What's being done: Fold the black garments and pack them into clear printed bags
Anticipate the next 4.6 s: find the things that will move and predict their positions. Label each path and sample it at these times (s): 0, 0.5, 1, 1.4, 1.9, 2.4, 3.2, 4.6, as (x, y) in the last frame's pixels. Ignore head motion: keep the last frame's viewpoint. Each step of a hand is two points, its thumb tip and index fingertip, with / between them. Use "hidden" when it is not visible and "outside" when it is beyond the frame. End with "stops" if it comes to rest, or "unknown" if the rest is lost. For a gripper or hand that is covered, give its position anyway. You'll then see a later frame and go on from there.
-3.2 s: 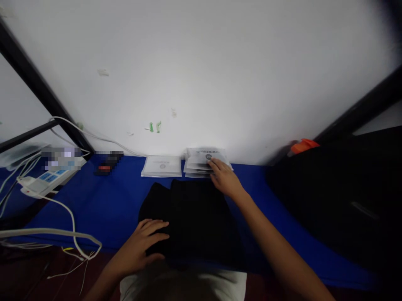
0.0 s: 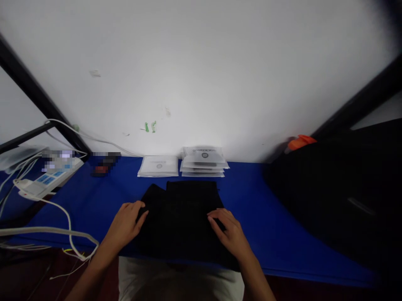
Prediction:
black garment: (182, 222) (179, 214) (185, 214) (188, 214) (199, 220) (202, 226) (201, 243) hidden
clear printed zip bag: (159, 166) (159, 166) (159, 166) (159, 166) (159, 166) (160, 166) (168, 186) (186, 213)
left hand: (147, 210)/(145, 210) (145, 185)/(135, 178) (157, 206)/(151, 198) (160, 205)/(158, 201) (193, 221)/(197, 216) (157, 177)/(159, 174) (162, 200)/(171, 187) (175, 241)/(189, 213)
right hand: (211, 218)/(208, 220) (214, 218)/(211, 218) (214, 218)/(211, 219) (214, 217)/(212, 218) (208, 227)/(206, 205) (217, 233)/(205, 231) (201, 231)/(185, 223) unknown

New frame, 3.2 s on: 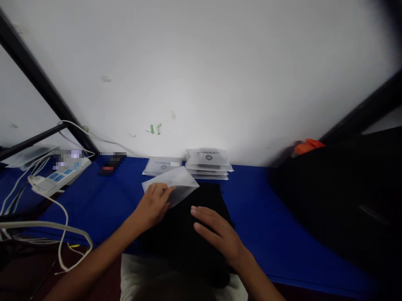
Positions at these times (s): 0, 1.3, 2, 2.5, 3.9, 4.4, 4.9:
black garment: (204, 244) hidden (189, 217) (184, 224) hidden hidden hidden
clear printed zip bag: (171, 186) (189, 214) (188, 208) (178, 219) (219, 163) (220, 181) (219, 182)
left hand: (165, 200)/(175, 188) (178, 242)/(192, 214) (168, 219)/(177, 219) (166, 226)/(175, 227) (149, 255)/(168, 235) (164, 257)/(175, 233) (163, 254)/(174, 232)

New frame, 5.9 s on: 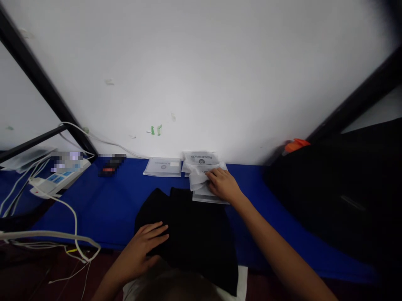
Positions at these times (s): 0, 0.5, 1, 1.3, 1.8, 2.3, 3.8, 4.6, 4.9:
black garment: (187, 234) (187, 234) (165, 226) (167, 218) (174, 213) (175, 210) (170, 209) (164, 201) (179, 204)
clear printed zip bag: (208, 174) (220, 177) stops
printed bag with black garment inside: (207, 186) (228, 188) stops
printed bag with black garment inside: (210, 196) (236, 198) stops
left hand: (153, 255)/(172, 236) (143, 256)/(165, 234) (133, 251)/(148, 233) (132, 227)/(136, 222) (169, 214)/(170, 196) (167, 211)/(162, 188) (130, 215)/(136, 215) (130, 195)/(121, 190) (162, 207)/(164, 200)
right hand: (211, 183)/(205, 175) (201, 240)/(195, 211) (201, 267)/(184, 243) (208, 234)/(201, 223) (187, 220)/(183, 201) (196, 214)/(196, 192) (206, 220)/(200, 219) (203, 230)/(194, 224) (193, 231)/(185, 224)

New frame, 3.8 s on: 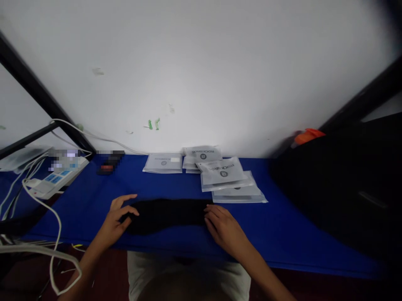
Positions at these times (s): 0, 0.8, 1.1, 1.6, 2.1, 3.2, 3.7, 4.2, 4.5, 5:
black garment: (168, 214) (160, 206) (177, 208) (176, 207) (191, 215) (209, 248) (188, 234) (189, 229) (197, 231) (189, 227)
clear printed zip bag: (163, 163) (163, 163) (163, 163) (163, 163) (163, 163) (162, 182) (178, 204) (183, 213) (180, 213) (179, 213)
left hand: (130, 214)/(136, 214) (129, 195)/(120, 189) (163, 205)/(165, 198) (158, 206)/(152, 198) (192, 240)/(199, 218) (151, 195)/(157, 195) (164, 235)/(190, 211) (163, 234)/(188, 220) (165, 224)/(175, 221) (165, 226)/(174, 226)
right hand: (209, 218)/(202, 217) (205, 229)/(196, 222) (195, 230)/(187, 222) (197, 228)/(188, 214) (201, 231)/(189, 202) (218, 252)/(201, 232) (194, 224)/(179, 210) (178, 222)/(176, 210) (184, 239)/(182, 221) (187, 222)/(184, 222)

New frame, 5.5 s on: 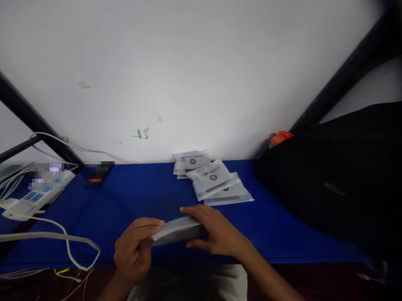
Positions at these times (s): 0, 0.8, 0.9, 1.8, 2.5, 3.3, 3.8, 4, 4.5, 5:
clear printed zip bag: (211, 177) (211, 177) (211, 177) (202, 189) (199, 182) stops
clear printed zip bag: (178, 230) (213, 175) (212, 175) (206, 176) (202, 172) stops
printed bag with black garment inside: (220, 187) (220, 187) (220, 187) (204, 195) (199, 188) stops
printed bag with black garment inside: (229, 196) (229, 196) (229, 196) (205, 201) (195, 194) stops
left hand: (151, 230)/(161, 230) (206, 212)/(211, 206) (208, 210)/(213, 206) (187, 203)/(191, 201) (177, 197)/(176, 197) (174, 201)/(174, 185) stops
right hand: (188, 240)/(181, 212) (222, 187)/(215, 174) (221, 186)/(214, 175) (213, 190)/(207, 177) (208, 186)/(200, 170) (182, 236)/(170, 219) (176, 246)/(168, 217) stops

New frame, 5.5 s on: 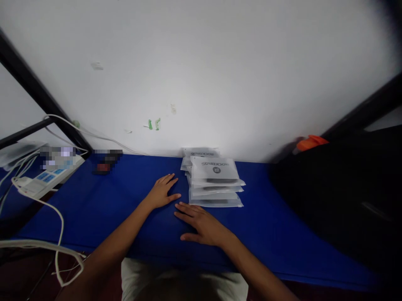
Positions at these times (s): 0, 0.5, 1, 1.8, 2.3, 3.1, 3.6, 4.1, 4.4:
clear printed zip bag: (215, 170) (215, 170) (215, 170) (215, 170) (214, 171) (158, 201) (152, 201) (148, 200) (164, 193)
right hand: (181, 242)/(174, 213) (181, 242)/(173, 213) (183, 241)/(174, 213) (213, 207)/(203, 196) (226, 183)/(215, 169) (181, 206)/(176, 199) (185, 209)/(180, 210) (182, 210)/(177, 214) (195, 199)/(186, 202)

